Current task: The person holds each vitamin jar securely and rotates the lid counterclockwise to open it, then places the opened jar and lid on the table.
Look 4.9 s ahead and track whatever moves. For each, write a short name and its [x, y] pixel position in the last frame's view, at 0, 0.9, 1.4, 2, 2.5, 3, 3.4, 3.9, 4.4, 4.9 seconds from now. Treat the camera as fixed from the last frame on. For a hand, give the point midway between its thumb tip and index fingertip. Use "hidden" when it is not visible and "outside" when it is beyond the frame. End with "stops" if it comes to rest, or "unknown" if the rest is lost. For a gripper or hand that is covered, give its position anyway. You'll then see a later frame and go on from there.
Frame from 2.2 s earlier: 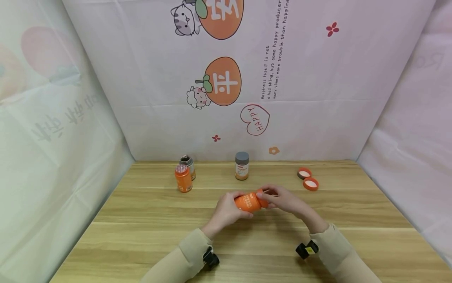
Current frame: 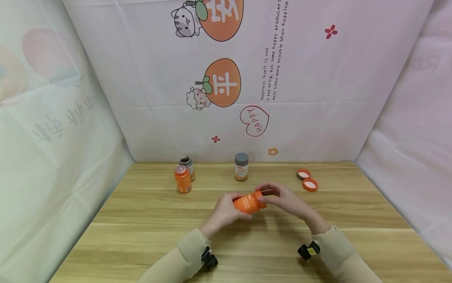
orange vitamin bottle: [246, 204] [246, 203] [244, 203] [245, 205] [246, 205] [245, 204] [245, 203] [243, 201] [237, 198] [229, 192]
orange screw lid with white liner: [260, 200] [260, 201] [259, 200] [260, 199] [261, 200] [262, 198] [261, 195] [263, 193] [265, 192] [270, 190]
left hand: [254, 208] [253, 206] [253, 206] [253, 209] [253, 209] [253, 208] [253, 207] [251, 204] [245, 200] [237, 195]
right hand: [262, 194] [261, 193] [260, 194] [262, 199] [263, 201] [264, 199] [263, 196] [263, 193] [268, 191] [271, 189]

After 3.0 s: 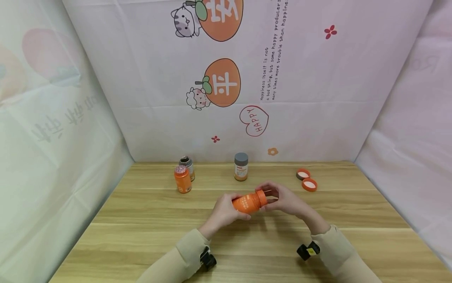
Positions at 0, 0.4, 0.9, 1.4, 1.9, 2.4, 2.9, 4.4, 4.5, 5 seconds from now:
orange vitamin bottle: [245, 204] [245, 203] [243, 200] [236, 197] [229, 192] [221, 191] [213, 190] [191, 188] [190, 188] [185, 189]
orange screw lid with white liner: [261, 198] [261, 195] [262, 193] [265, 192] [269, 190] [274, 191] [281, 190] [303, 193] [304, 193] [309, 194]
left hand: [253, 208] [252, 207] [251, 203] [244, 199] [236, 194] [228, 192] [221, 191] [198, 189] [197, 189] [193, 189]
right hand: [263, 199] [263, 196] [263, 193] [268, 191] [270, 189] [275, 190] [282, 190] [303, 191] [305, 191] [312, 193]

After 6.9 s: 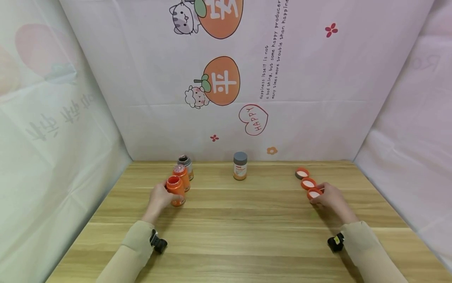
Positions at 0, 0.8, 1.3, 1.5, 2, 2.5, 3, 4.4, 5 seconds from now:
left hand: [181, 189] [181, 189] [181, 189] [181, 189] [181, 189] [178, 187] [171, 190] [190, 201] [200, 199]
right hand: [320, 196] [320, 197] [321, 197] [321, 197] [321, 197] [324, 196] [328, 197] [320, 202] [310, 202]

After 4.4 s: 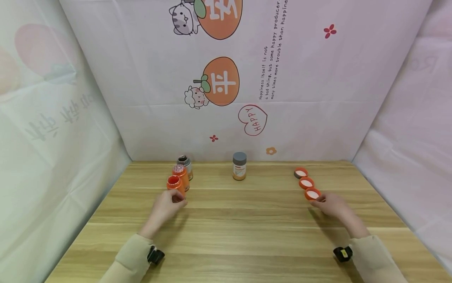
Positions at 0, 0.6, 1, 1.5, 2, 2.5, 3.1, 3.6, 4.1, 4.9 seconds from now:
left hand: [189, 201] [200, 199] [206, 196] [215, 192] [222, 186] [228, 181] [233, 176] [237, 173] [240, 170] [244, 167]
right hand: [319, 202] [309, 202] [302, 200] [295, 196] [291, 194] [288, 191] [284, 188] stops

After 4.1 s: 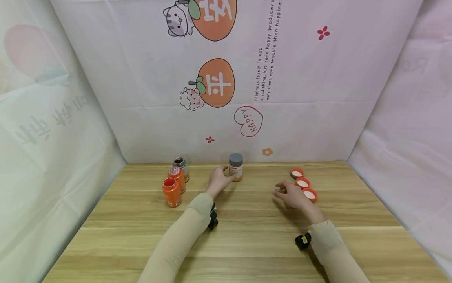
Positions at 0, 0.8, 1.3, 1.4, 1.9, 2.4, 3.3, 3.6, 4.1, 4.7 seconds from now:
white-labelled vitamin jar with gray lid: [236, 167] [236, 167] [236, 167] [236, 167] [235, 168] [233, 170] [234, 172] [234, 174] [235, 177] [235, 182]
left hand: [236, 171] [240, 169] [241, 169] [241, 169] [241, 169] [240, 170] [239, 177] [239, 179] [240, 183] [239, 188]

